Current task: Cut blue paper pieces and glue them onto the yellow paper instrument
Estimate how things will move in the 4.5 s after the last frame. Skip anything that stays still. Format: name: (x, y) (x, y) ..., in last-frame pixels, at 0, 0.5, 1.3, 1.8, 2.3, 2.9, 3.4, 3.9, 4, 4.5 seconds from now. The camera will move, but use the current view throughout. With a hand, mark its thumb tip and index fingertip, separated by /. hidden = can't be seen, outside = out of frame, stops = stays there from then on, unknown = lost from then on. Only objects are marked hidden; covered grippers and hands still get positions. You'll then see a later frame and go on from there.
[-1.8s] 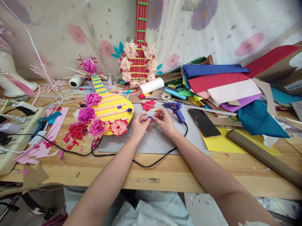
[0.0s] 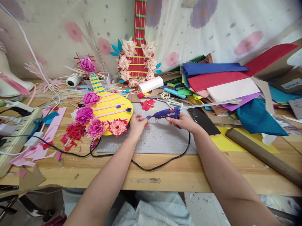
blue hot glue gun: (169, 114) (169, 114) (175, 107) (173, 107) stops
small blue paper petal: (148, 117) (148, 117) (149, 117) (149, 114) (145, 113) (137, 113) (132, 113) stops
left hand: (148, 118)/(141, 116) (148, 119)/(141, 116) (152, 118)/(144, 116) (149, 116)/(145, 116) (144, 113)/(140, 118) (124, 108)/(117, 105) (114, 101)/(110, 94) (119, 105)/(116, 96) (122, 109)/(121, 98) (129, 114)/(129, 100)
right hand: (165, 119)/(168, 120) (165, 119)/(166, 120) (168, 110)/(169, 114) (171, 115)/(179, 113) (144, 112)/(146, 111) (137, 113)/(140, 110) (130, 115)/(137, 110) (130, 112)/(134, 110) (131, 111)/(134, 110) (134, 111)/(136, 108)

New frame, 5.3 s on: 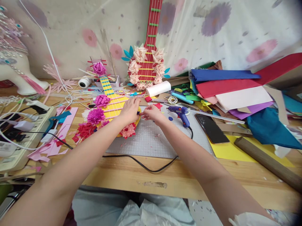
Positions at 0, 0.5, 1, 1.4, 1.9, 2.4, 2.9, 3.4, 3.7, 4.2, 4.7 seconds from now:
small blue paper petal: (164, 120) (164, 120) (164, 120) (163, 119) (156, 121) stops
left hand: (138, 115)/(142, 102) (134, 110)/(138, 99) (156, 111)/(158, 109) (157, 125)/(156, 123) (156, 124)/(156, 119) (153, 123)/(152, 120) (155, 122)/(151, 119) stops
right hand: (142, 113)/(146, 109) (146, 111)/(150, 108) (167, 118)/(167, 119) (163, 121)/(162, 115) (160, 123)/(158, 117) (157, 124)/(157, 118) (157, 122)/(158, 118) (157, 122)/(158, 118) (157, 124)/(158, 118) (158, 121)/(159, 118) (159, 124)/(158, 117)

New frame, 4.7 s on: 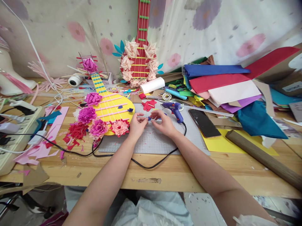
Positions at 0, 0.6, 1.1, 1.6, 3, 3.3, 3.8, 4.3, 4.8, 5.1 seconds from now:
left hand: (149, 117)/(143, 115) (149, 122)/(145, 116) (149, 119)/(145, 116) (151, 123)/(149, 118) (149, 116)/(145, 114) (149, 115)/(145, 115) (147, 117)/(143, 115) (149, 118)/(148, 116) (149, 119)/(147, 116) (148, 119)/(145, 116)
right hand: (153, 121)/(151, 114) (153, 117)/(155, 111) (155, 117)/(156, 111) (154, 118)/(153, 112) (151, 118)/(154, 112) (151, 119)/(154, 112) (151, 120)/(151, 119) (151, 120)/(151, 119) (171, 124)/(173, 123) (180, 117)/(184, 116)

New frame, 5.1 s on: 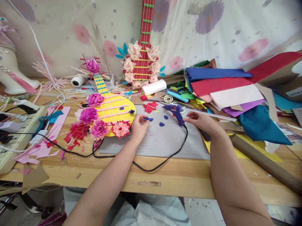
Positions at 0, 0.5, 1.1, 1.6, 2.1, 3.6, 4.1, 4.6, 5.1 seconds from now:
blue hot glue gun: (176, 110) (179, 107) (171, 116) (171, 116) (171, 116) (171, 116) (171, 116) (182, 109) (178, 111)
left hand: (149, 121)/(146, 117) (149, 122)/(146, 118) (149, 119)/(140, 117) (150, 118)/(140, 116) (151, 119)/(141, 116) (153, 120)/(144, 117) (154, 121)/(145, 117) (155, 121)/(146, 118) (150, 116)/(145, 114)
right hand: (181, 120)/(186, 119) (172, 113)/(174, 113) (167, 121)/(169, 124) (167, 121)/(168, 124) (167, 121)/(168, 123) (166, 121)/(168, 123) (167, 121)/(169, 123) (176, 111)/(177, 116) (175, 117)/(183, 115)

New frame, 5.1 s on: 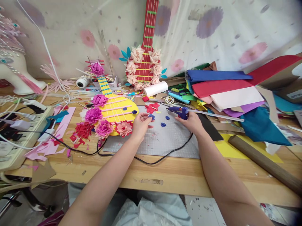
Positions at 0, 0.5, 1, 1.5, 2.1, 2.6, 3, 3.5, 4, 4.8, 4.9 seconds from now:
small blue paper petal: (152, 117) (137, 111) (133, 114) (135, 113) stops
left hand: (153, 117)/(148, 115) (138, 112)/(132, 105) (131, 115)/(126, 108) (128, 113)/(127, 107) (130, 116)/(135, 110) (131, 114)/(135, 109) (131, 113)/(136, 109) (131, 113)/(137, 108) (132, 112)/(137, 104) (131, 113)/(129, 105) (131, 114)/(129, 106)
right hand: (176, 117)/(184, 115) (152, 118)/(155, 117) (134, 118)/(133, 117) (138, 116)/(137, 117) (137, 116)/(136, 117) (137, 116)/(135, 117) (137, 116)/(136, 117) (138, 115)/(138, 116) (138, 115)/(139, 113) (138, 117)/(139, 119) (138, 117)/(138, 118)

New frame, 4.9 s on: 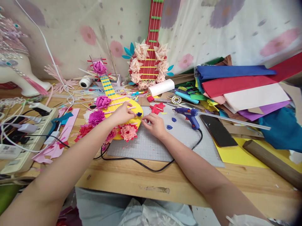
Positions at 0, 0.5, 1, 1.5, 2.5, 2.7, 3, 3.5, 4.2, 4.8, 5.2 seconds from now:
small blue paper petal: hidden hidden hidden hidden hidden hidden (128, 110) (129, 110) (144, 117) (158, 122) (158, 123)
left hand: (135, 116)/(132, 107) (136, 116)/(133, 107) (138, 115)/(134, 107) (139, 115)/(135, 106) (138, 113)/(137, 106) (134, 109)/(134, 101) (123, 106)/(124, 101) (129, 112)/(126, 113) (163, 123)/(158, 118) (159, 128)/(152, 123) (159, 126)/(151, 122)
right hand: (142, 120)/(142, 121) (142, 119)/(140, 118) (143, 118)/(141, 118) (143, 117)/(140, 117) (144, 117)/(140, 115) (147, 115)/(143, 112) (156, 109)/(157, 108) (169, 120)/(171, 122) (171, 117)/(171, 119) (159, 125)/(159, 119) (159, 124)/(159, 119)

